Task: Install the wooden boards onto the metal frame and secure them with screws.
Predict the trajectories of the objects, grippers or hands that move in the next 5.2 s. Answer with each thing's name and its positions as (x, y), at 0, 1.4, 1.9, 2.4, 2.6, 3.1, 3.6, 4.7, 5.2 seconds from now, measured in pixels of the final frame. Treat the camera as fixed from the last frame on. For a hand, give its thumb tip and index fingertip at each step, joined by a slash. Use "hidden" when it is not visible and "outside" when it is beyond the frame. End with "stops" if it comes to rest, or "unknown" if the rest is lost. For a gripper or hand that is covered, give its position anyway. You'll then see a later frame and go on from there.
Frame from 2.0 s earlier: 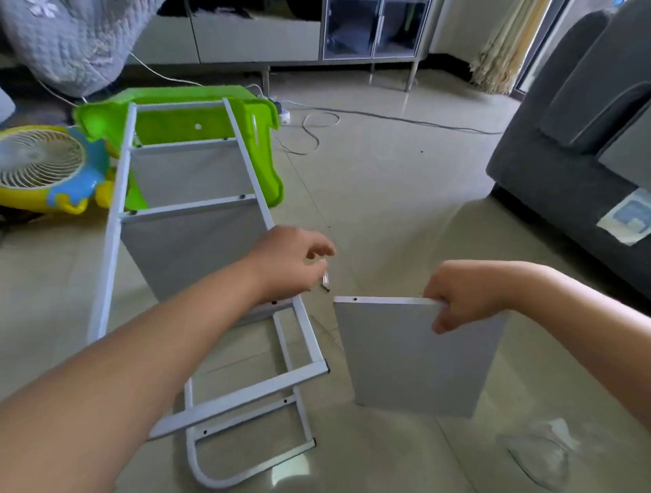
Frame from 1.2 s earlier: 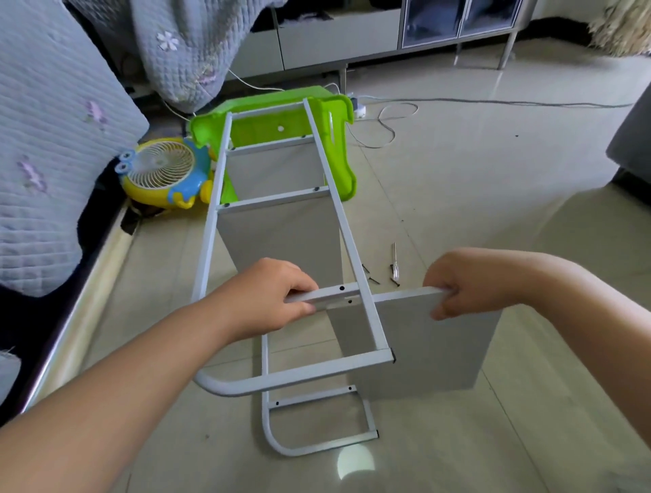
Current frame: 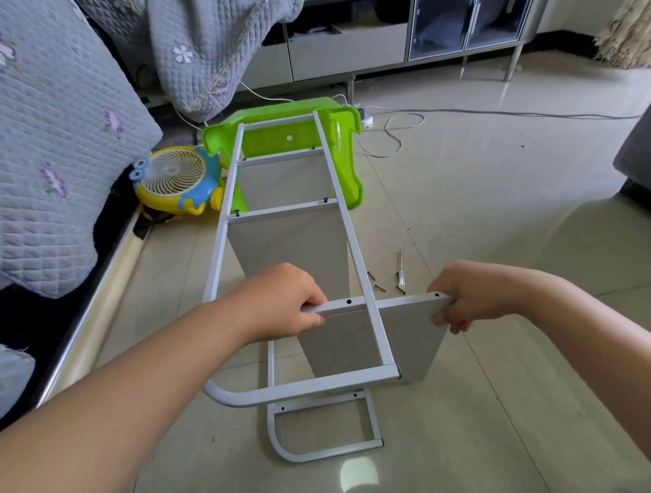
gray wooden board: (368, 342) (307, 357) (306, 360) (305, 363) stops
left hand: (325, 312)/(299, 317) (321, 316)/(309, 317) (321, 316)/(303, 319) (319, 321)/(295, 331) (321, 323)/(306, 328) (327, 325)/(306, 329) (330, 323)/(310, 327) (333, 313)/(314, 312) (334, 314)/(307, 324)
right hand: (431, 318)/(436, 319) (356, 328)/(372, 331) (357, 328)/(370, 332) (360, 337)/(376, 340) (377, 324)/(377, 329) (371, 317)/(373, 318) (369, 318)/(383, 323) (368, 312)/(367, 315) (371, 313)/(358, 311)

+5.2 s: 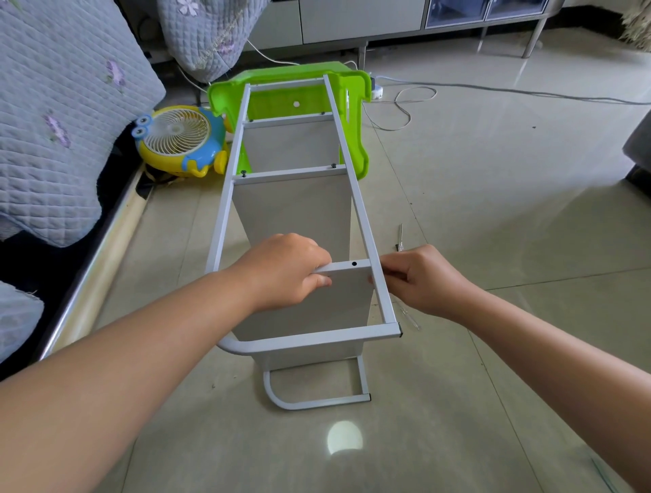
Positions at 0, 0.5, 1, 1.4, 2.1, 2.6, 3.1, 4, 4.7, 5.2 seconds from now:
left hand: (336, 269)/(310, 275) (336, 270)/(319, 272) (337, 267)/(320, 266) (337, 266)/(323, 263) (335, 275)/(312, 280) (331, 280)/(315, 282) (331, 277)/(314, 278) (330, 280)/(313, 278) (319, 279)/(304, 283) (264, 289)/(262, 278)
right hand: (370, 271)/(358, 269) (370, 276)/(358, 275) (370, 274)/(358, 272) (368, 275)/(358, 273) (373, 275)/(367, 275) (373, 281)/(373, 286) (372, 279)/(372, 286) (375, 280)/(370, 282) (364, 262)/(355, 237) (374, 270)/(373, 280)

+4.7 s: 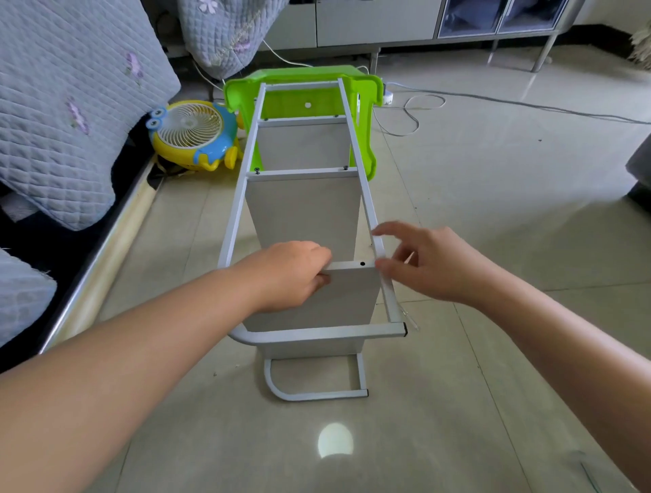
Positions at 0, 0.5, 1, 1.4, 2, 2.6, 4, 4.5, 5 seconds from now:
left hand: (328, 271)/(312, 274) (275, 277)/(273, 268) (231, 274)/(217, 283) (221, 270)/(221, 281) (219, 265)/(225, 273) (221, 267)/(227, 270) (325, 259)/(318, 262) (346, 266)/(322, 276) (345, 268)/(318, 276)
right hand: (373, 256)/(364, 232) (381, 264)/(380, 274) (380, 264)/(386, 269) (376, 260)/(376, 263) (381, 255)/(374, 255) (380, 258)/(378, 265) (364, 263)/(364, 264) (425, 271)/(420, 277) (408, 317)/(410, 315)

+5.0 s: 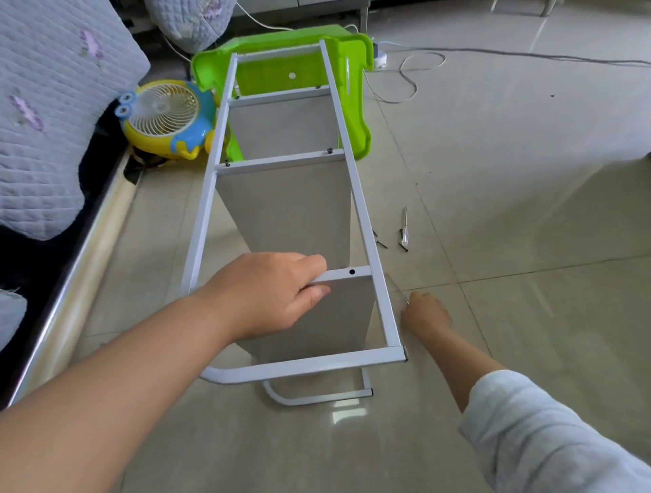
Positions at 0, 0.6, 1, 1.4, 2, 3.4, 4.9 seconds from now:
gray wooden board: (313, 327) (311, 308) (309, 309) (291, 321) (269, 330) (274, 336) (284, 335)
black screw: hidden hidden hidden (407, 245) (401, 199) hidden (346, 271)
left hand: (333, 275)/(301, 288) (332, 250)/(295, 281) (330, 250)/(294, 280) (332, 241)/(300, 278) (310, 265)/(305, 269) (315, 262)/(306, 273) (309, 271)/(318, 244)
right hand: (413, 307)/(414, 304) (403, 271)/(401, 263) (411, 267)/(408, 269) (414, 246)/(410, 243) (421, 197)/(402, 195) (380, 290)/(352, 290) (434, 308)/(425, 300)

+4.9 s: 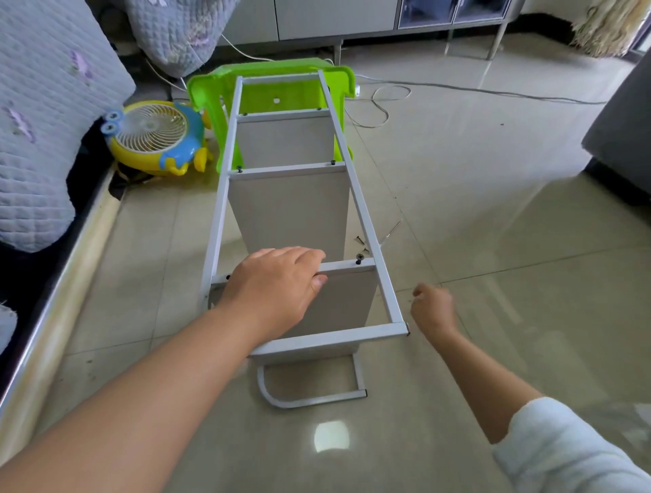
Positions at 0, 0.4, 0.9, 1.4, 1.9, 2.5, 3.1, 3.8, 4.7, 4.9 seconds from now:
clear-handled screwdriver: hidden (433, 194) (402, 211) (395, 214) (386, 218) (368, 229) (367, 223) (359, 219) (364, 223) (371, 213)
left hand: (329, 258)/(328, 239) (327, 248)/(315, 210) (317, 242)/(298, 207) (316, 243)/(295, 204) (318, 243)/(299, 205) (320, 245)/(299, 206) (319, 240)/(299, 207) (317, 233)/(299, 205) (320, 238)/(299, 204) (325, 237)/(300, 207)
right hand: (424, 303)/(415, 297) (473, 158)/(454, 175) (434, 156)/(417, 180) (421, 160)/(408, 185) (393, 169)/(391, 195) (351, 181)/(361, 191) (384, 187)/(393, 198) (345, 182)/(384, 188) (356, 185)/(380, 193) (377, 185)/(408, 203)

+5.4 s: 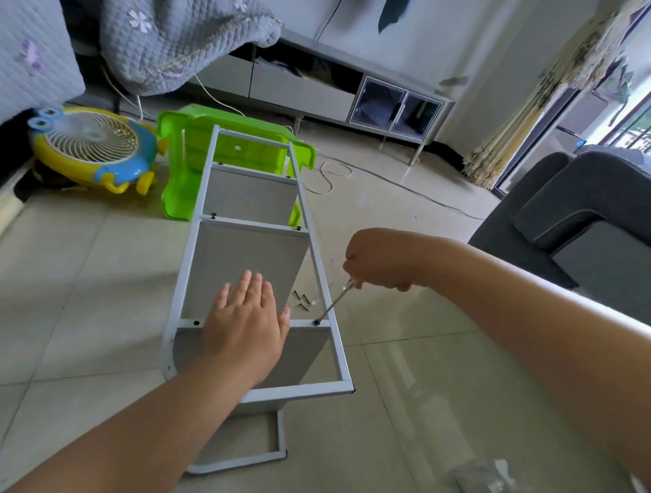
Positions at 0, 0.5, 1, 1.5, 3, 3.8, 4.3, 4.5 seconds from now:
clear-handled screwdriver: (346, 290) (340, 231) (324, 209) (324, 207) (312, 197) (312, 199) (299, 178) (246, 178)
left hand: (285, 298)/(267, 264) (248, 256)/(223, 209) (239, 249)/(218, 203) (238, 245)/(215, 199) (229, 238)/(213, 200) (230, 239)/(212, 201) (203, 228)/(195, 207) (205, 228)/(194, 202)
right hand: (355, 267)/(358, 284) (351, 204)/(355, 218) (339, 193)/(330, 194) (336, 194)/(329, 198) (308, 167)/(326, 185) (310, 169)/(317, 174) (297, 153)/(307, 164) (253, 159)/(239, 162)

